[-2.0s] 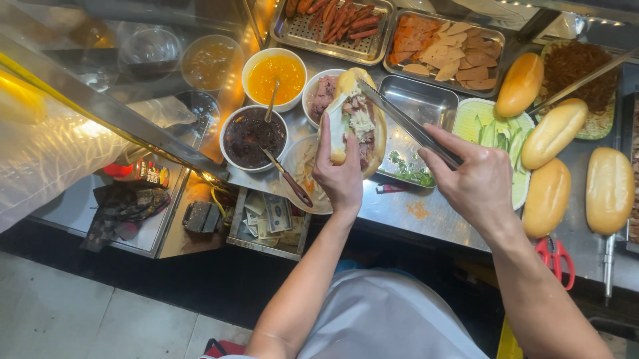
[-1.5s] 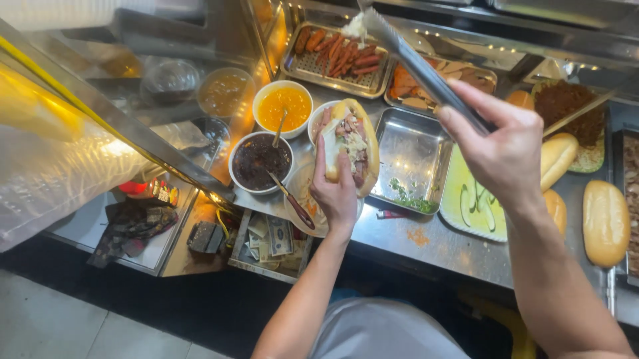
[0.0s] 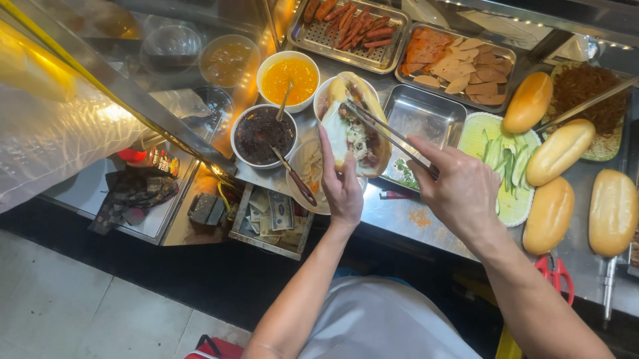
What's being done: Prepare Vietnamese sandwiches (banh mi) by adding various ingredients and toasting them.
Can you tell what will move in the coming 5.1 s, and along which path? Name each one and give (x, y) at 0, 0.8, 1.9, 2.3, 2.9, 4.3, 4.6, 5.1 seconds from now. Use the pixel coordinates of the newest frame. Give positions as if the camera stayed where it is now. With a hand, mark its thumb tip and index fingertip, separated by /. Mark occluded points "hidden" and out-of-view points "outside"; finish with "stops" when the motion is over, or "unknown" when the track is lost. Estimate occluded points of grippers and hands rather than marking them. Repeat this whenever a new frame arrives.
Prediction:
filled banh mi sandwich: (355, 125) (269, 131) (291, 133) (274, 128) (265, 139) (292, 138) (269, 153) (245, 188)
metal tongs: (391, 138) (343, 167) (266, 168) (295, 153) (309, 167) (380, 151) (395, 178) (292, 212)
sauce ladle with brown handle: (285, 165) (285, 165) (285, 165) (285, 165) (285, 165) (285, 165) (285, 165) (210, 183)
left hand: (350, 157)/(319, 126) (265, 158)/(232, 133) (292, 160)/(258, 129) (274, 156)/(239, 128) (264, 164)/(232, 137) (283, 166)/(256, 137) (261, 183)/(235, 151) (237, 218)/(217, 190)
right hand: (409, 165)/(410, 140) (377, 185)/(381, 166) (356, 176)/(356, 149) (372, 169)/(378, 139) (373, 175)/(373, 155) (419, 175)/(434, 152) (430, 202)/(445, 183) (297, 197)/(291, 185)

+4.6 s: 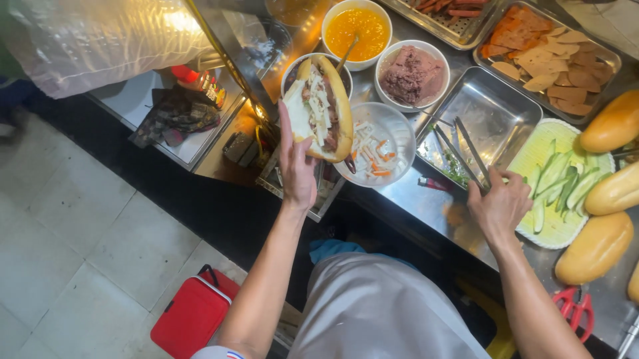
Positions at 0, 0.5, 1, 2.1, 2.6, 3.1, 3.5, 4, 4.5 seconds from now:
filled banh mi sandwich: (319, 108) (286, 144) (273, 151) (287, 96) (288, 97) (290, 83) (307, 65) (319, 89) (299, 112)
metal tongs: (463, 155) (397, 175) stops
sauce ladle with brown handle: (349, 163) (326, 124) (328, 101) (392, 98) (382, 77) (396, 118) (397, 131) (393, 121) (419, 92)
left hand: (308, 141)/(280, 100) (275, 176)/(252, 143) (263, 181)/(240, 147) (276, 124)/(252, 84) (273, 143)/(243, 92) (276, 121)/(248, 77) (285, 97)/(262, 61) (305, 125)/(274, 77) (288, 155)/(261, 107)
right hand: (470, 185)/(491, 168) (337, 162)/(333, 148) (351, 120)/(347, 106) (443, 101)/(433, 102) (430, 110)/(426, 94) (432, 158)/(435, 147) (434, 173)/(436, 163) (419, 159)/(421, 151) (468, 113)/(455, 105)

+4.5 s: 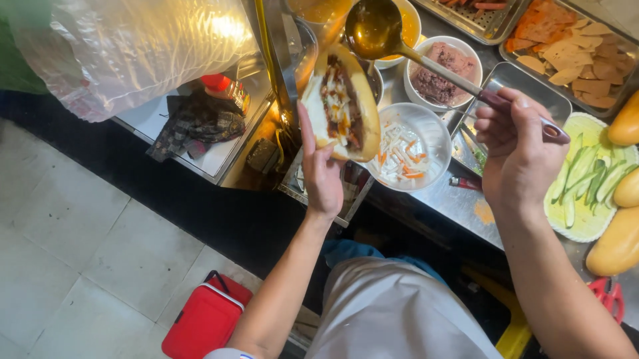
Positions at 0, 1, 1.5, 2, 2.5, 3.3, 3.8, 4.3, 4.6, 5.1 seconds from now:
filled banh mi sandwich: (340, 105) (573, 129) outside outside outside outside hidden hidden hidden hidden
sauce ladle with brown handle: (459, 82) (388, 99) (388, 99) hidden hidden hidden hidden hidden hidden hidden
left hand: (330, 148)/(301, 101) (531, 178)/(514, 114) outside outside outside outside outside outside outside outside
right hand: (523, 101)/(506, 93) (588, 188)/(606, 138) outside outside outside outside outside outside outside outside

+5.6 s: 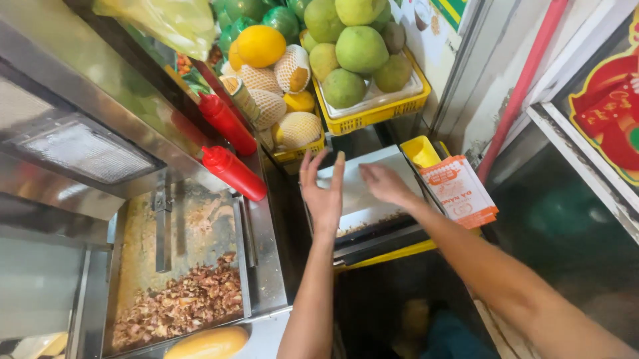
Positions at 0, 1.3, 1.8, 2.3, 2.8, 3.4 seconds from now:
orange-handled basting brush: hidden (420, 164) (419, 146) (419, 151) (423, 150) (426, 147)
left hand: (341, 161)/(326, 152) (371, 256)/(368, 255) (372, 256)/(370, 254) (370, 258)/(369, 253) (373, 256)/(371, 253) (378, 252)/(373, 251)
right hand: (362, 172)/(361, 164) (427, 166)/(414, 164) (420, 142)/(420, 144) (421, 149)/(422, 155) (421, 147)/(420, 151) (424, 146)/(427, 149)

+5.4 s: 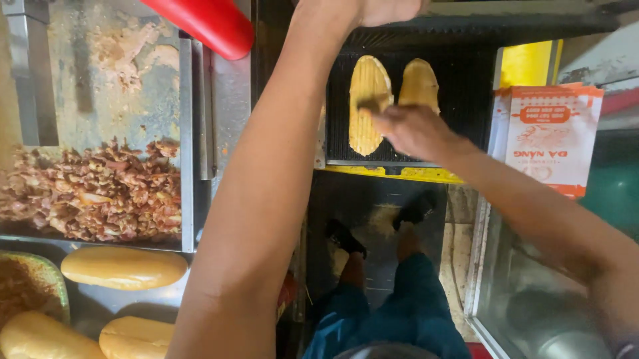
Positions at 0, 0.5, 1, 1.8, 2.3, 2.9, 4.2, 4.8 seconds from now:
steel sandwich press with hinged lid: hidden hidden hidden (447, 48) (400, 87) stops
orange-handled basting brush: (375, 108) (416, 69) (424, 71) (525, 59) (493, 44) stops
white and orange paper bag: (547, 140) (547, 140) (547, 140) (547, 140) (525, 139) (535, 131) (468, 250) outside
right hand: (384, 123)/(366, 107) (430, 89)/(418, 77) (432, 88)/(423, 75) (542, 84)/(562, 53) (547, 177)/(567, 180) (579, 162)/(587, 145) (543, 126)/(530, 94) outside

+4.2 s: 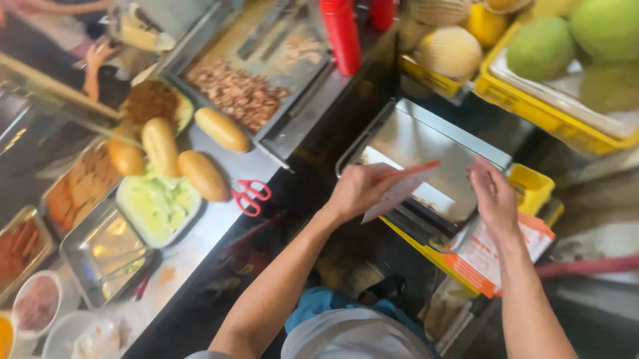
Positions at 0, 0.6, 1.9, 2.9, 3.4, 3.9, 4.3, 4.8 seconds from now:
metal tongs: (120, 272) (120, 272) (295, 116) (396, 181) (377, 182) (383, 184) (379, 183) (384, 188)
steel sandwich press with hinged lid: (424, 165) (424, 165) (424, 165) (405, 149) stops
white and orange paper bag: (399, 189) (185, 237) (284, 186) (323, 194) (325, 193) (323, 195) (330, 192) (330, 197)
left hand: (395, 177)/(395, 170) (146, 229)/(172, 226) (277, 191)/(277, 181) (325, 191)/(327, 184) (324, 185)/(331, 180) (323, 185)/(330, 181) (325, 186)/(334, 178) (328, 184)/(334, 178)
right hand: (474, 178)/(476, 164) (173, 212)/(174, 209) (301, 154)/(304, 151) (376, 204)/(374, 204) (360, 203)/(361, 202) (366, 205)/(365, 204) (362, 204)/(363, 203) (368, 209)/(365, 208)

